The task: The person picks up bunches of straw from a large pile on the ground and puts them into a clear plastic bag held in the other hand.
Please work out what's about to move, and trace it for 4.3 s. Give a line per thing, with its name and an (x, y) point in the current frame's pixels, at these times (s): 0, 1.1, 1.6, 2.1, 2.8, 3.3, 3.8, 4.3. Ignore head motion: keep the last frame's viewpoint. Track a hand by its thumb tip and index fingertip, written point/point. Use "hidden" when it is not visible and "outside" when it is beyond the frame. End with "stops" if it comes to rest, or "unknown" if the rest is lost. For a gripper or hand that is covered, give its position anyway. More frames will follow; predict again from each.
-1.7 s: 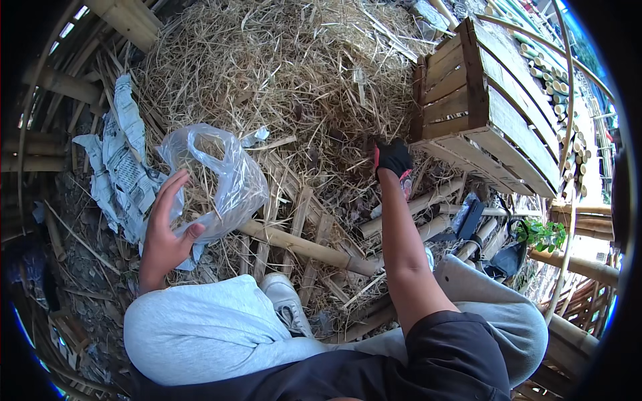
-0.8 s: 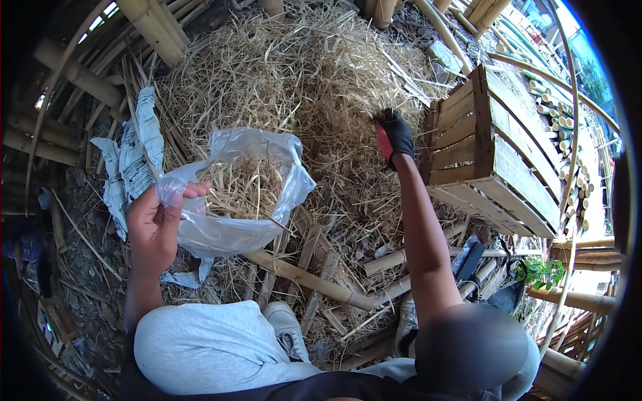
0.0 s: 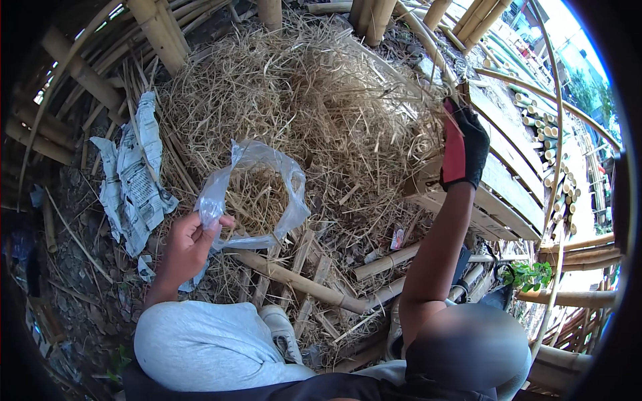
clear plastic bag: (253, 195) (248, 198) (240, 193) (220, 209) (226, 200) (223, 208) (237, 214) (239, 213)
small bunch of straw: (426, 112) (440, 106) (458, 84) (206, 181) (223, 203) hidden hidden hidden
large bunch of straw: hidden hidden hidden hidden hidden hidden (356, 149) (376, 85)
left hand: (215, 220)/(225, 219) (220, 226)/(229, 227) (182, 192)/(195, 178) (169, 179)/(184, 169) (171, 184)/(188, 180) (151, 193)/(170, 189) (204, 211)/(224, 219) (215, 209)/(233, 216)
right hand: (446, 112)/(450, 99) (455, 81)/(456, 76) (496, 55)/(468, 43) (216, 192)/(211, 184) (234, 218)/(234, 211) (213, 228)/(217, 209) (343, 164)/(359, 162) (392, 80)/(395, 90)

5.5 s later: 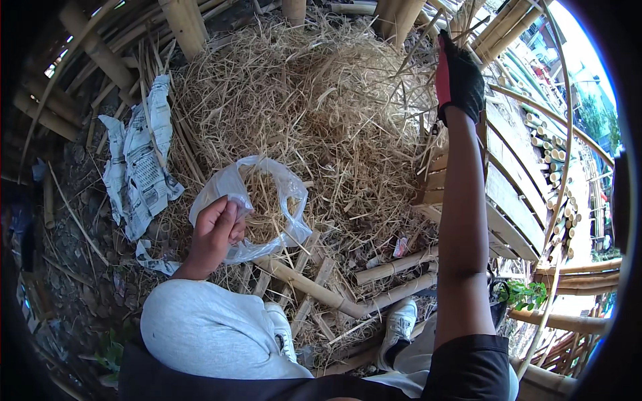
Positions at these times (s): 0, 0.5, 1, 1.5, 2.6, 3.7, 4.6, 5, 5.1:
large bunch of straw: (446, 42) (541, 80) (425, 111) (395, 133) (377, 187) (339, 174) (350, 177) (358, 169) (359, 169)
left hand: (234, 201)/(246, 214) (238, 201)/(251, 212) (230, 204)/(246, 214) (235, 203)/(247, 212) (231, 205)/(242, 216) (221, 217)/(237, 225) (226, 214)/(242, 222) stops
right hand: (447, 45)/(455, 48) (578, 57)/(562, 49) (446, 83)/(429, 105) (390, 128)/(387, 145) (374, 193)/(377, 188) (331, 191)/(343, 191) (346, 171)/(339, 167) (333, 175)/(331, 185) (334, 177)/(332, 191)

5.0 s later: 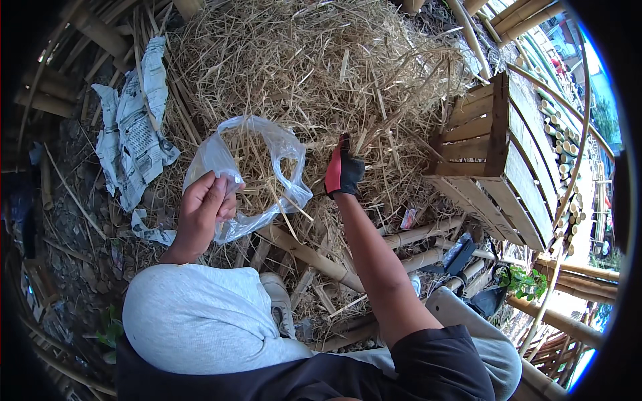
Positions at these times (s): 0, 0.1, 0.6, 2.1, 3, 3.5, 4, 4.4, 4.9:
clear plastic bag: (248, 177) (247, 177) (249, 176) (249, 180) (255, 165) (256, 165) (256, 167) (245, 174) (241, 160)
large bunch of straw: (369, 132) (369, 132) (363, 127) (431, 102) (333, 89) (306, 129) (310, 170) (298, 171) (326, 160)
left hand: (221, 177)/(236, 185) (224, 177)/(238, 185) (222, 171)/(239, 181) (222, 175)/(239, 186) (234, 160)/(247, 173) (235, 150)/(248, 163) (233, 159)/(245, 173) (227, 167)/(231, 180) (171, 146)/(192, 155)
right hand: (342, 136)/(338, 147) (342, 139)/(339, 154) (337, 145)/(343, 150) (426, 96)/(415, 90) (323, 116)/(333, 115) (331, 146)/(334, 138) (337, 161)/(336, 149) (327, 165)/(325, 148) (325, 156)/(327, 136)

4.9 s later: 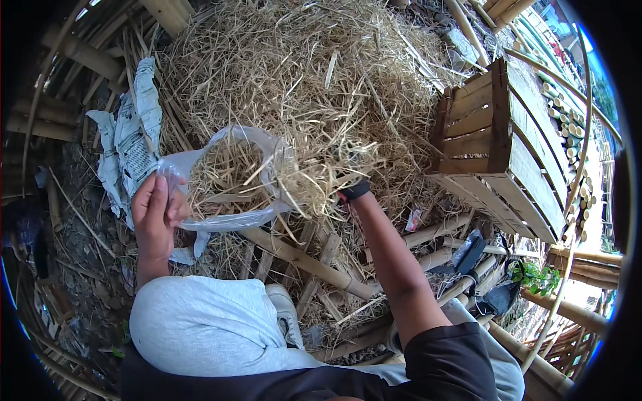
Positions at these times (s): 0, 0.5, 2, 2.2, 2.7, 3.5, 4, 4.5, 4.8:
clear plastic bag: (229, 180) (232, 186) (242, 188) (241, 189) (244, 189) (246, 184) (244, 192) (240, 200) (234, 202)
large bunch of straw: (323, 168) (444, 130) (391, 139) (399, 134) (401, 134) (392, 147) (373, 141) (375, 167) (376, 163)
left hand: (159, 174)/(180, 180) (167, 178)/(188, 182) (190, 179)/(208, 186) (189, 183)/(207, 189) (193, 183)/(213, 190) (215, 184)/(230, 194) (211, 195)/(224, 202) (202, 205)/(215, 209) (194, 208)/(210, 215)
right hand: (321, 165)/(322, 144) (421, 112)/(413, 100) (375, 152)/(368, 150) (382, 140)/(375, 139) (381, 140)/(376, 141) (391, 157)/(385, 154) (355, 157)/(344, 157) (378, 166)/(360, 178) (402, 182)/(409, 175)

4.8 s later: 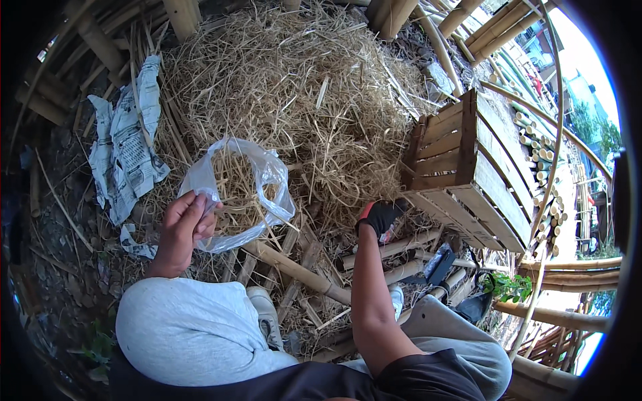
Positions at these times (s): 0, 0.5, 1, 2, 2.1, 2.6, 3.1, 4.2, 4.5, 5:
clear plastic bag: (237, 193) (239, 194) (237, 194) (236, 177) (236, 175) (203, 193) (209, 195) (218, 185) (217, 188) (204, 183)
large bunch of straw: (359, 180) (359, 180) (366, 179) (442, 132) (419, 121) (270, 157) (227, 184) (209, 210) (204, 203) (193, 190)
left hand: (199, 194)/(212, 204) (203, 197)/(215, 205) (203, 197)/(212, 204) (193, 148)/(207, 151) (195, 138)/(206, 139) (177, 129)/(191, 136) (179, 149)/(195, 160) (194, 163)/(202, 168) (188, 171)/(197, 177) (163, 168)/(171, 173)
right hand: (377, 198)/(383, 193) (331, 190)/(369, 173) (371, 190)/(380, 184) (458, 123)/(445, 110) (430, 121)/(418, 109) (232, 178)/(233, 155) (241, 204)/(233, 191) (206, 216)/(205, 190) (197, 223)/(200, 205) (204, 208)/(217, 194)

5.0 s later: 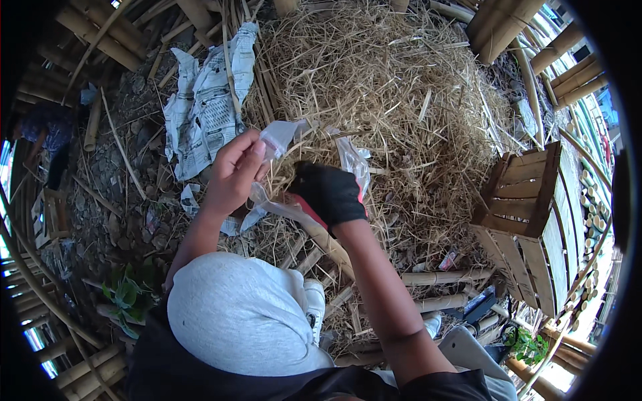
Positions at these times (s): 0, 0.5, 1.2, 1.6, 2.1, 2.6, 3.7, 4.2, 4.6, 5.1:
clear plastic bag: (306, 170) (366, 175) (404, 178) (398, 177) (409, 166) (403, 162) (395, 172) (384, 157) (370, 149) (366, 142)
left hand: (264, 142)/(270, 149) (308, 154)/(322, 166) (373, 161)/(374, 170) (359, 131)/(366, 140) (364, 150)/(368, 159) (355, 145)/(364, 150) (358, 156)/(363, 161) (363, 174)/(363, 181) (339, 168)/(340, 174) (303, 150)/(309, 157)
right hand: (290, 192)/(306, 181) (428, 159)/(434, 150) (453, 127)/(444, 128) (381, 171)/(374, 156) (364, 171)/(362, 155) (366, 181)/(364, 159) (413, 219)/(419, 233) (371, 196)/(377, 203) (346, 196)/(358, 192) (337, 159)/(337, 152)

